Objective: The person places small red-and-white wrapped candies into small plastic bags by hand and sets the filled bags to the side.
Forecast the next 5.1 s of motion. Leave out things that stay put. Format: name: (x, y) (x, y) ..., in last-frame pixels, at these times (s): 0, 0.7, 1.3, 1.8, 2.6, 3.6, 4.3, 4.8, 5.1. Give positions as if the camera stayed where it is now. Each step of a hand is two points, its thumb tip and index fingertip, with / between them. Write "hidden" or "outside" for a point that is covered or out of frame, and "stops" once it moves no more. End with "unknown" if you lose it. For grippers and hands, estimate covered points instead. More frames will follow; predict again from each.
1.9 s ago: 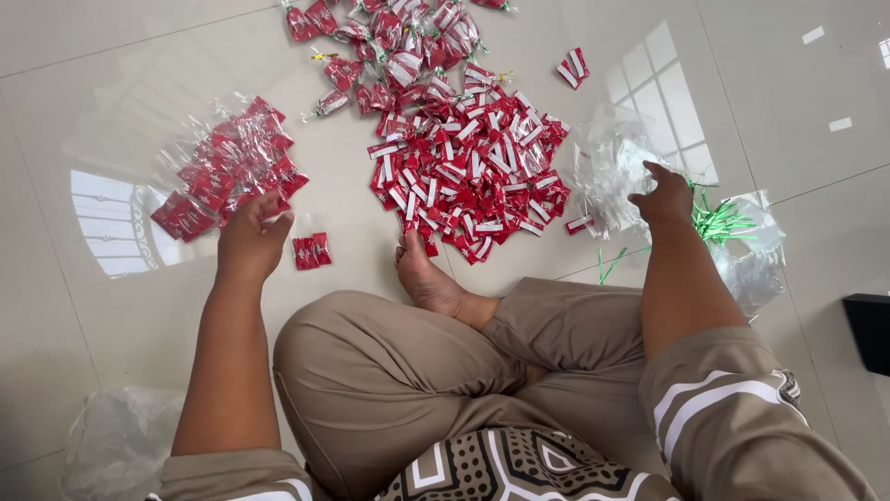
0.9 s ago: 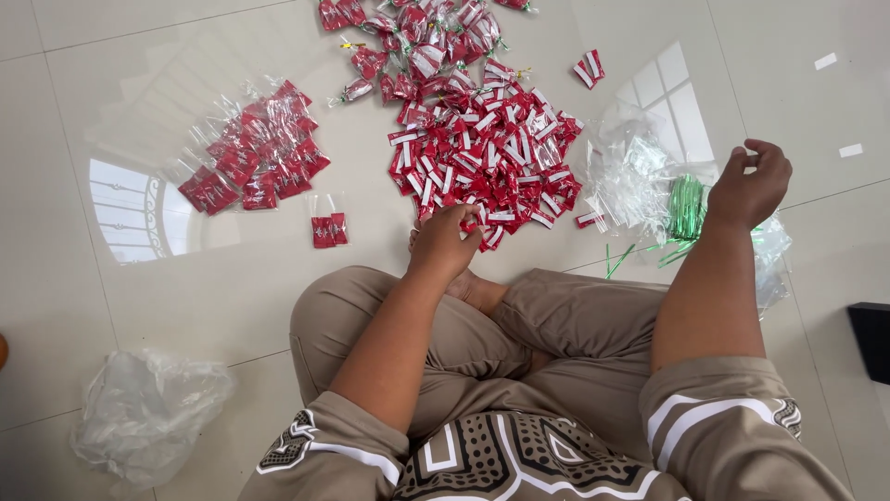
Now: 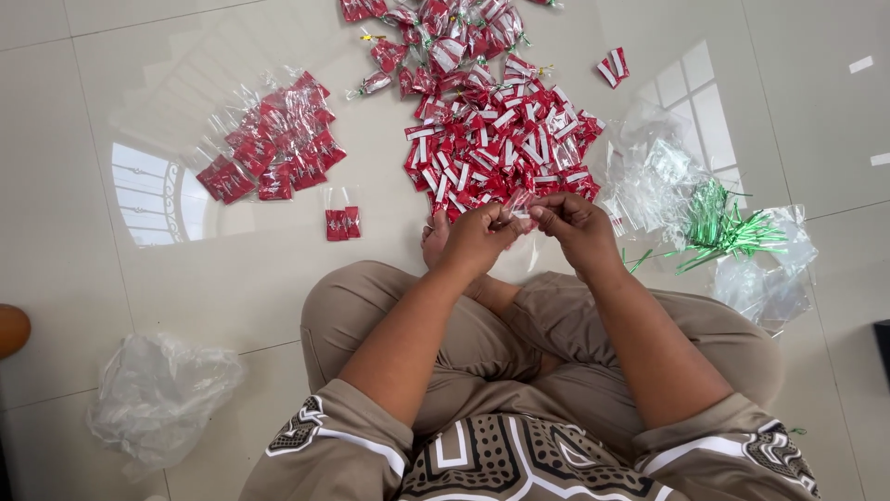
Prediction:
clear plastic candy bag: (521, 214) (517, 205) (525, 203) (504, 193) (500, 210) (463, 188) (469, 190) (482, 195) (486, 194)
red-and-white wrapped candy: (609, 223) (609, 223) (609, 223) (609, 223) (609, 223) hidden (524, 216) (509, 214) (510, 194)
left hand: (525, 225)/(519, 231) (513, 214)/(511, 214) (504, 202)/(503, 197) (478, 189)/(484, 186) (483, 184)/(468, 153) (435, 169)/(439, 147) (431, 170)/(436, 144) (446, 172)/(452, 145) (468, 172)/(468, 147)
right hand: (533, 211)/(536, 203) (537, 200)/(542, 187) (522, 220)/(520, 209) (531, 227)/(503, 196) (492, 226)/(491, 187) (588, 230)/(591, 216) (538, 225)/(543, 209) (523, 225)/(532, 215) (526, 213)/(546, 210)

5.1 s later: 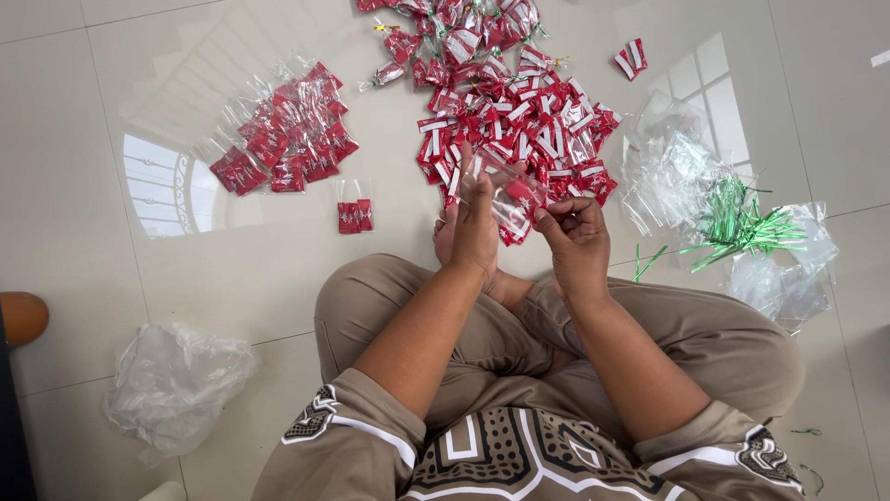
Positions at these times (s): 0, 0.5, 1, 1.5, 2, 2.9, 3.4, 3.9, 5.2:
clear plastic candy bag: (496, 192) (488, 182) (511, 201) (512, 206) (486, 193) (493, 187) (491, 188) (504, 190) (508, 192)
red-and-white wrapped candy: (521, 192) (507, 191) (510, 182) (511, 181) (471, 175) (480, 167) (479, 166) (488, 169) hidden
red-and-white wrapped candy: hidden hidden hidden hidden hidden (567, 178) (525, 198) (516, 194) (491, 177)
left hand: (479, 169)/(479, 145) (466, 170)/(474, 143) (499, 188)/(507, 194) (510, 185)/(521, 193) (469, 176)/(494, 184) (472, 173)/(508, 176) (481, 169)/(500, 173) (487, 168)/(511, 170) (498, 175)/(513, 194)
right hand: (537, 212)/(557, 209) (549, 219)/(523, 204) (547, 220)/(520, 194) (545, 222)/(523, 204) (595, 200)/(583, 165) (570, 189)/(573, 173) (529, 207)/(538, 205) (522, 209)/(528, 203) (527, 224)/(502, 199)

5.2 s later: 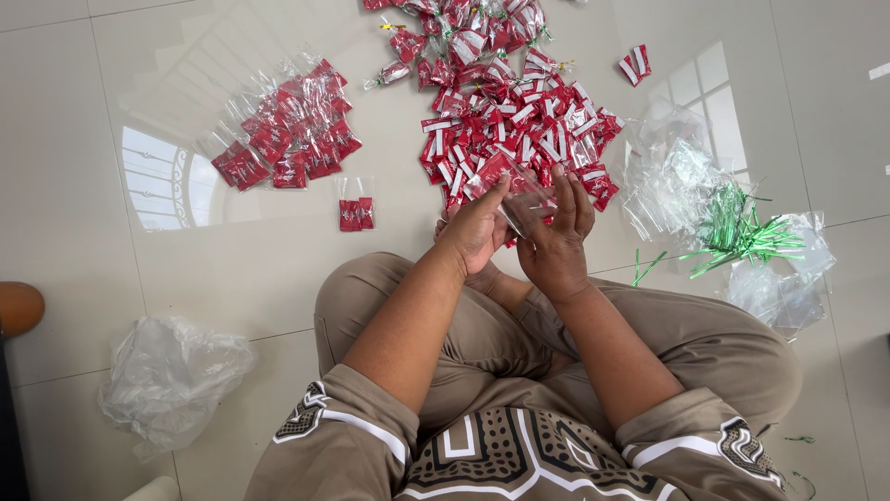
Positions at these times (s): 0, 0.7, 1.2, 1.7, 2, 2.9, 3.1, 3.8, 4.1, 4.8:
clear plastic candy bag: (509, 191) (485, 178) (483, 183) (472, 167) (480, 170) (509, 189) (506, 187) (518, 192) (528, 193) (527, 197)
red-and-white wrapped candy: hidden hidden (549, 201) (553, 179) (531, 187) (503, 204) (492, 199) hidden hidden hidden
left hand: (499, 174)/(514, 193) (466, 163)/(513, 168) (465, 172)/(502, 172) (449, 152)/(501, 148) (456, 155)/(507, 149) (473, 168)/(518, 157) (463, 163)/(517, 157) (512, 183)/(534, 196) (503, 173)/(519, 158) (490, 174)/(507, 155)
right hand: (528, 223)/(503, 198) (535, 221)/(532, 210) (549, 204)/(552, 196) (570, 184)/(572, 178) (550, 195)/(552, 188) (538, 223)/(511, 206) (535, 228)/(500, 205) (520, 226)/(510, 206) (516, 224)/(511, 205) (512, 230)/(510, 206)

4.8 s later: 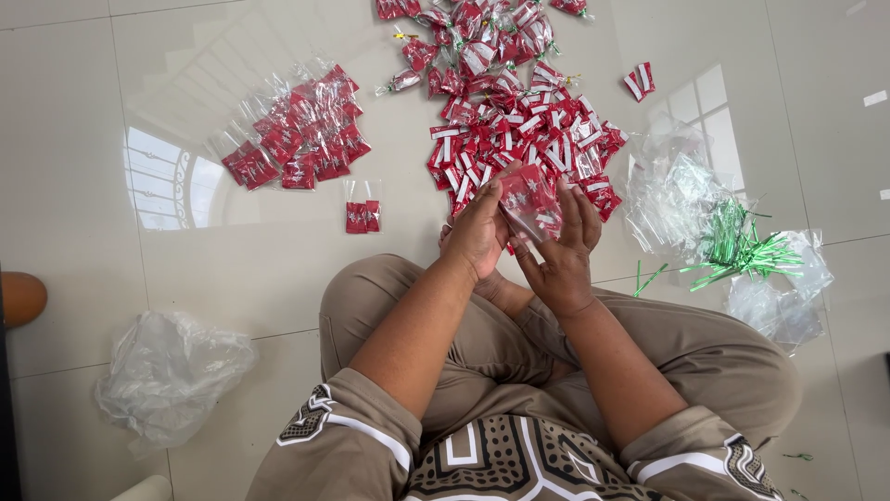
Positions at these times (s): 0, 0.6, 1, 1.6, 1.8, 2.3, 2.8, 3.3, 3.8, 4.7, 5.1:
clear plastic candy bag: (531, 203) (521, 200) (519, 198) (536, 189) (550, 196) (540, 231) (535, 230) (513, 229) (485, 218) (312, 167) (317, 166)
small bag of red candies: (363, 212) (363, 212) (363, 212) (363, 212) (363, 212) (363, 212) (363, 212) (367, 221) (319, 166) hidden hidden
left hand: (496, 180)/(513, 161) (509, 185)/(510, 174) (502, 191)/(504, 184) (533, 201)/(526, 194) (530, 210)/(518, 171) (524, 247)/(524, 238) (423, 196)/(415, 168) (357, 242)/(347, 233) (335, 202)/(290, 186) (307, 190)/(275, 169) (322, 240)/(346, 245)
right hand: (515, 235)/(514, 211) (536, 233)/(518, 203) (543, 234)/(518, 200) (563, 199)/(560, 183) (559, 207)/(557, 202) (548, 237)/(552, 230) (550, 236)/(551, 229) (537, 229)/(537, 223) (505, 222)/(505, 217) (607, 193)/(605, 179) (628, 209)/(652, 170)

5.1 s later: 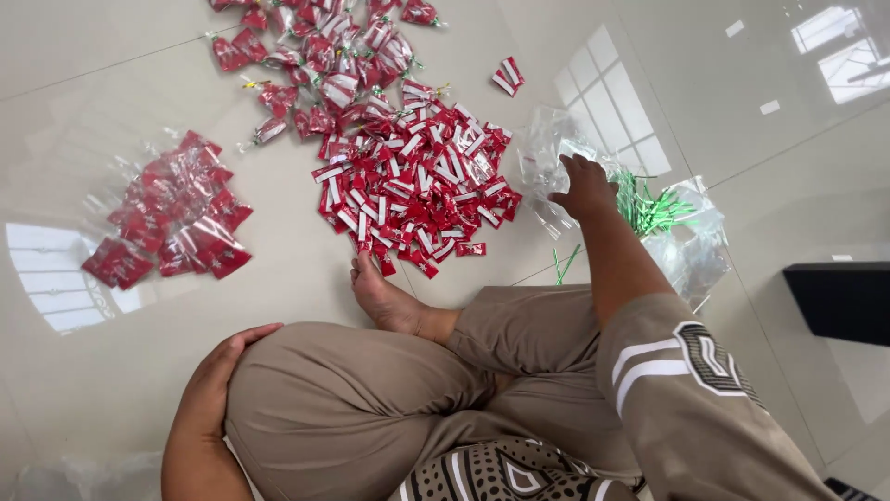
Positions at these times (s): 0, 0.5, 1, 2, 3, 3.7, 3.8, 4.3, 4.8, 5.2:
clear plastic bag with red candy: (481, 142) (481, 142) (479, 147) (420, 244) (409, 240) (401, 227) (403, 233) (403, 240) (408, 235) (414, 239)
left hand: (239, 341)/(271, 333) (297, 336)/(298, 320) (306, 335)/(299, 315) (400, 247)/(399, 236) (388, 232)/(382, 214) (382, 227)/(378, 212) (381, 226)/(377, 211) (386, 234)/(380, 215) (394, 229)/(385, 209) (408, 237)/(401, 225)
right hand: (552, 200)/(564, 157) (517, 184)/(511, 173) (483, 173)/(486, 158) (459, 228)/(464, 216) (459, 234)/(449, 227) (454, 233)/(453, 213) (455, 230)/(451, 211) (446, 244)/(442, 223) (451, 232)/(456, 232) (444, 253)/(429, 227)

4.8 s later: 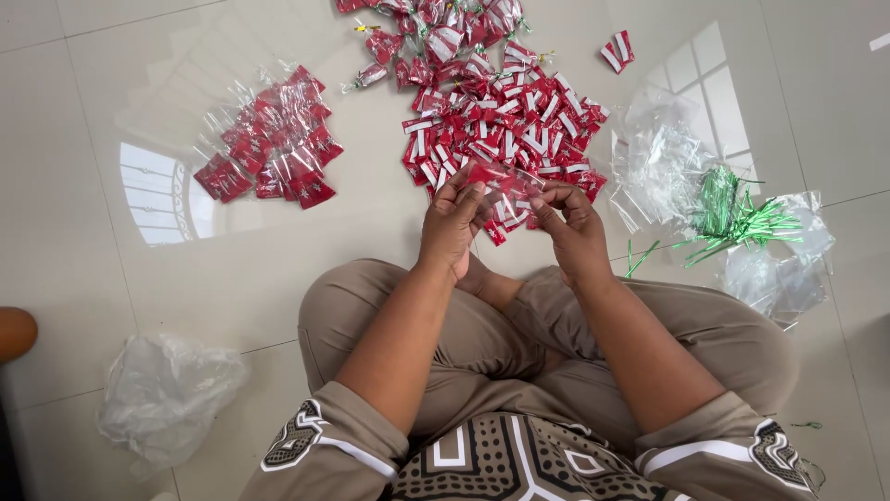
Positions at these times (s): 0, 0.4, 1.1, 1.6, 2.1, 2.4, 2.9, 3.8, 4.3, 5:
clear plastic bag with red candy: (503, 189) (508, 194) (506, 197) (498, 196) (472, 183) (480, 182) (479, 177) (470, 170) (477, 175) (479, 184)
red-and-white wrapped candy: hidden hidden hidden hidden hidden (552, 186) (574, 176) (565, 169) (534, 200) (530, 206)
left hand: (480, 187)/(472, 167) (490, 199)/(483, 187) (496, 209)/(492, 199) (482, 188)/(480, 194) (450, 159)/(460, 159) (454, 172)/(459, 165) (469, 176)/(461, 164) (462, 171)/(458, 170) (471, 177)/(465, 174) (482, 181)/(474, 179)
right hand: (536, 201)/(540, 202) (526, 219)/(517, 191) (514, 220)/(514, 199) (498, 231)/(501, 197) (538, 196)/(530, 168) (545, 189)/(544, 165) (561, 183)/(578, 177) (569, 174)/(567, 174) (535, 201)/(540, 198) (534, 206)/(538, 202)

